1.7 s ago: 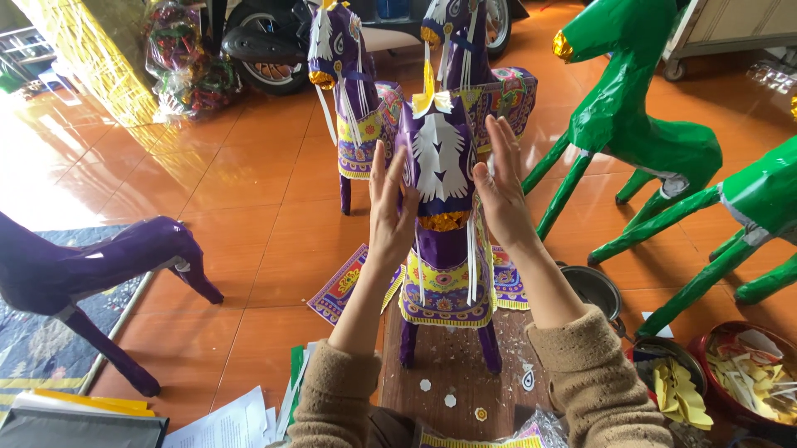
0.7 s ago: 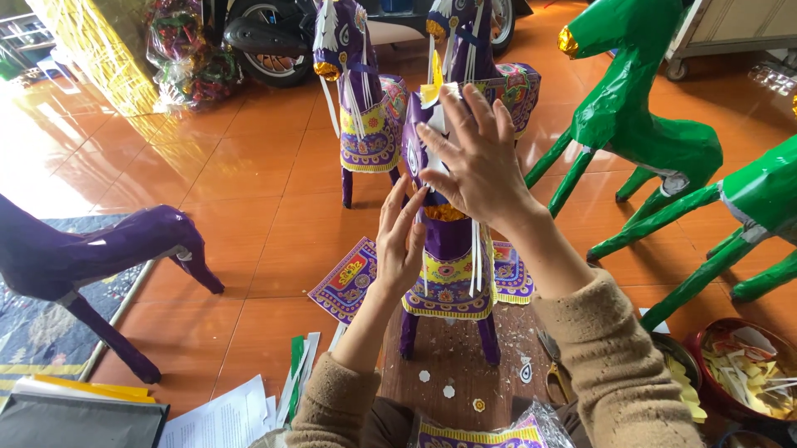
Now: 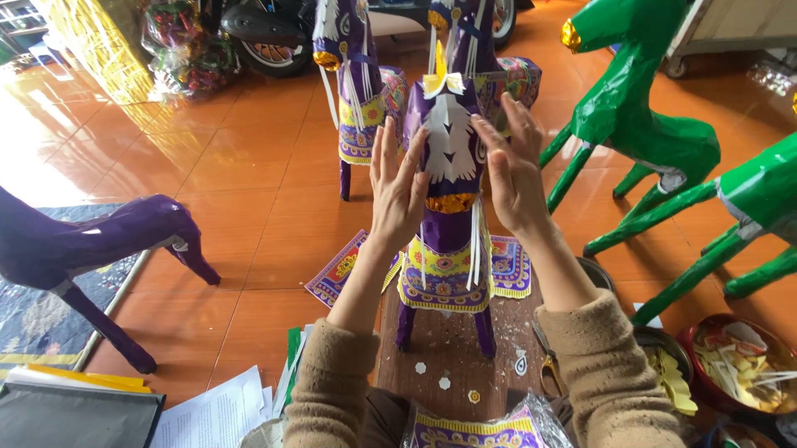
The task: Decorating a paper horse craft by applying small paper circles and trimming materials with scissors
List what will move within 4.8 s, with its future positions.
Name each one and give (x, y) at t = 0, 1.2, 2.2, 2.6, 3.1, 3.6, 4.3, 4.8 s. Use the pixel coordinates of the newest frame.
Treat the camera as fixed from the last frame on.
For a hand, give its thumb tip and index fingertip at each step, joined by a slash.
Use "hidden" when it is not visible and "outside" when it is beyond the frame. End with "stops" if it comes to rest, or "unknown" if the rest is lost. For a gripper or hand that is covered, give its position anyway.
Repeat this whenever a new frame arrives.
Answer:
decorated purple paper horse: (447, 230) (447, 230) (447, 230) (447, 230) (447, 230) (447, 230) (436, 226) (431, 218)
blue and white pen: hidden hidden hidden hidden (614, 443) (599, 375) (547, 129) (483, 27)
left hand: (425, 175)/(420, 131) (412, 314)/(408, 300) (438, 343)/(441, 338) (432, 347)/(439, 341) (424, 356)/(433, 347) (410, 310)/(412, 306) (411, 188)/(389, 163) (417, 171)/(391, 151)
right hand: (497, 158)/(476, 115) (568, 373)/(561, 369) outside outside outside (631, 440)/(635, 443) (575, 115)/(588, 110) outside

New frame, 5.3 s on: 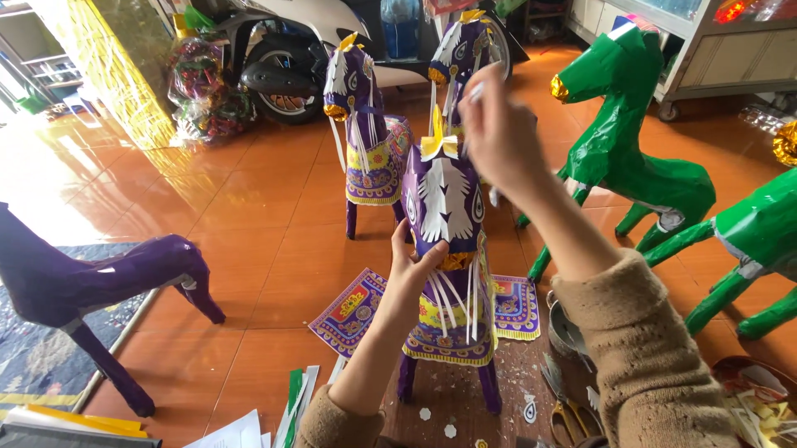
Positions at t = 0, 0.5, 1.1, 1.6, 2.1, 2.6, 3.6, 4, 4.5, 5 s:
blue and white pen: (473, 97) (382, 96) (375, 98) (425, 83) (472, 160) (476, 162) (534, 411) (545, 435) stops
left hand: (442, 242)/(412, 216) (441, 243)/(407, 215) (440, 246)/(408, 218) (437, 255)/(406, 223) (400, 186)/(432, 151) (407, 175)/(435, 150) (441, 411)/(447, 415) (470, 425)/(475, 425) (470, 429)/(474, 428) (478, 427)/(481, 426)
right hand: (468, 97)/(470, 95) (373, 102)/(383, 97) (369, 106)/(379, 98) (430, 61)/(423, 42) (475, 162)/(450, 153) (479, 161)/(446, 153) (541, 416)/(546, 399) outside outside outside

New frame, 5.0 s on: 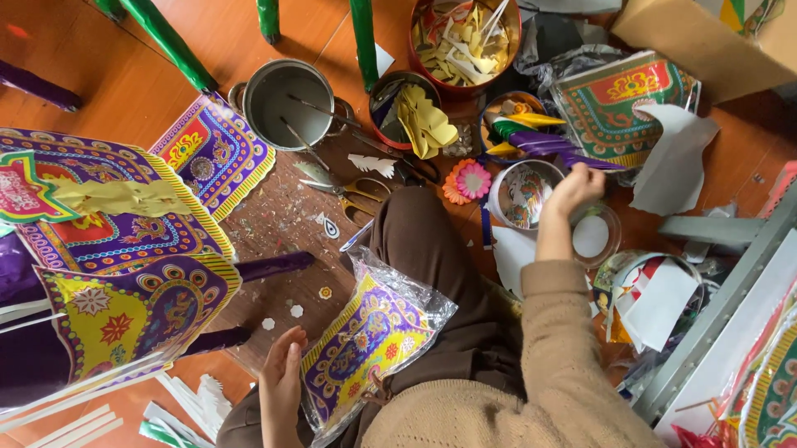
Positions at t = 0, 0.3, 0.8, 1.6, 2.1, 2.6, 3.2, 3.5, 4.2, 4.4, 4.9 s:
purple paper cone: (593, 163) (408, 237) (366, 306) (347, 319) (331, 320) (327, 310) (323, 307) (324, 308) (325, 317) stops
small amber plastic box: (463, 139) (463, 139) (463, 139) (463, 139) (463, 139) (463, 139) (467, 128) (503, 109) (391, 111) (408, 104) (387, 111)
left hand: (295, 346)/(299, 331) (364, 311)/(354, 280) (366, 317)/(365, 301) (330, 329)/(331, 321) (328, 331)/(326, 325) (328, 323)/(324, 318) (320, 313)/(323, 314) (318, 316)/(321, 311) (317, 322)/(319, 321) (317, 324)/(321, 322) (318, 329)/(320, 329)
right hand: (579, 169)/(577, 171) (404, 254)/(404, 254) (368, 291)/(363, 296) (354, 303)/(357, 308) (378, 267)/(375, 274) (459, 172)/(459, 156) (472, 156)/(467, 143) (497, 137)/(495, 125) (393, 136)/(388, 132) (412, 125)/(409, 123) (399, 117)/(391, 117)

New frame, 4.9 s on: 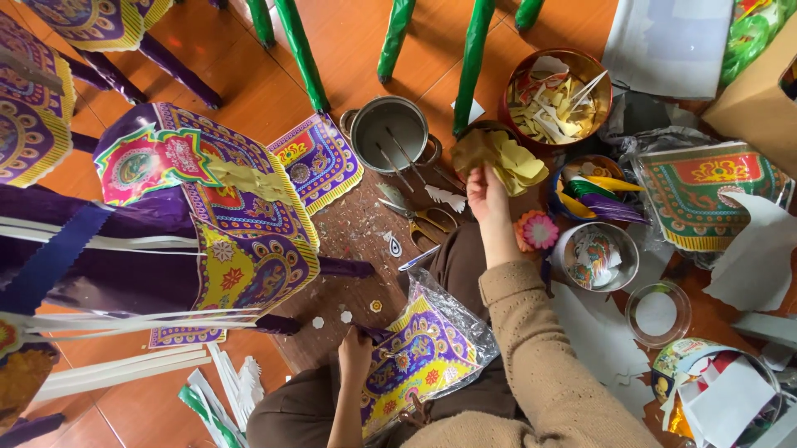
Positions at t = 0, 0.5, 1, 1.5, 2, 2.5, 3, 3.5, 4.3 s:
purple paper cone: (372, 333) (362, 332) (358, 324) (367, 328) (376, 321) (396, 325) (396, 325) (396, 325) hidden
small amber plastic box: (474, 154) (487, 146) (448, 203) (431, 198) (440, 194) (438, 189) (434, 196) stops
left hand: (364, 339)/(365, 340) (360, 340)/(360, 342) (358, 335)/(359, 329) (366, 340)/(369, 336) (371, 331)/(376, 330) (389, 325)/(378, 310) (389, 322)/(394, 315) (384, 328)/(391, 319) (398, 312)/(398, 285)
right hand: (486, 161)/(479, 160) (508, 159)/(496, 152) (462, 214)/(456, 213) (445, 213)/(440, 196) (442, 210)/(446, 191) (440, 207)/(445, 214) (583, 298)/(575, 311) (670, 427)/(670, 417) (401, 361)/(403, 365)

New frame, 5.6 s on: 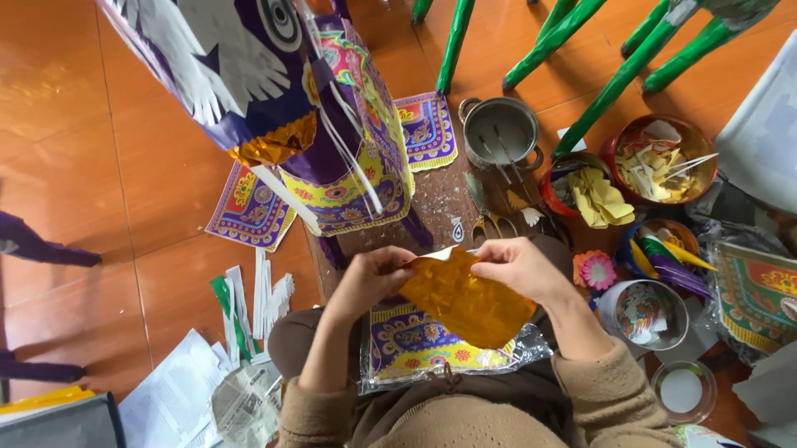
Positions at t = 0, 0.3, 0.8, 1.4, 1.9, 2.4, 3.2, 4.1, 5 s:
gold foil sheet with pale backing: (467, 296) (465, 287) (451, 293) (447, 302) (420, 262) (418, 275) (423, 300) (413, 280) (422, 311)
left hand: (414, 273)/(417, 261) (387, 245)/(392, 232) (429, 272)/(439, 265) (407, 299)/(432, 280) (414, 257)/(415, 262) (403, 270)/(407, 274) (401, 292)/(409, 290) (406, 278)/(408, 285) (395, 322)/(409, 320)
right hand: (468, 277)/(465, 270) (478, 263)/(478, 259) (468, 270)/(467, 258) (476, 276)/(465, 292) (432, 281)/(430, 255) (422, 264)/(428, 255) (424, 276)/(425, 281) (422, 287)/(426, 283) (443, 290)/(434, 307)

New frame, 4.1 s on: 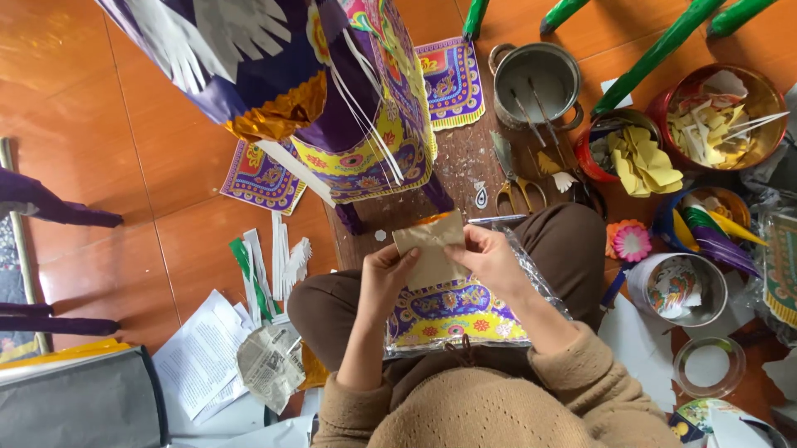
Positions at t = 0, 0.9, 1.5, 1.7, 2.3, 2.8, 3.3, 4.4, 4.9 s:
gold foil sheet with pale backing: (431, 250) (439, 283) (421, 272) (422, 270) (427, 269) (429, 273) (433, 275) (445, 273) (445, 265)
left hand: (423, 248)/(425, 255) (411, 294)/(426, 293) (417, 259)/(417, 265) (416, 258)/(416, 266) (416, 256)/(420, 263) (422, 259)/(424, 266) (431, 263)/(431, 266) (435, 256)/(435, 250) (428, 251)/(430, 253)
right hand: (440, 257)/(445, 254) (462, 261)/(452, 280) (449, 261)/(429, 239) (431, 279)/(428, 246) (435, 268)/(434, 233) (451, 271)/(440, 235) (437, 252)/(434, 239) (434, 260)/(436, 257) (438, 256)/(433, 250)

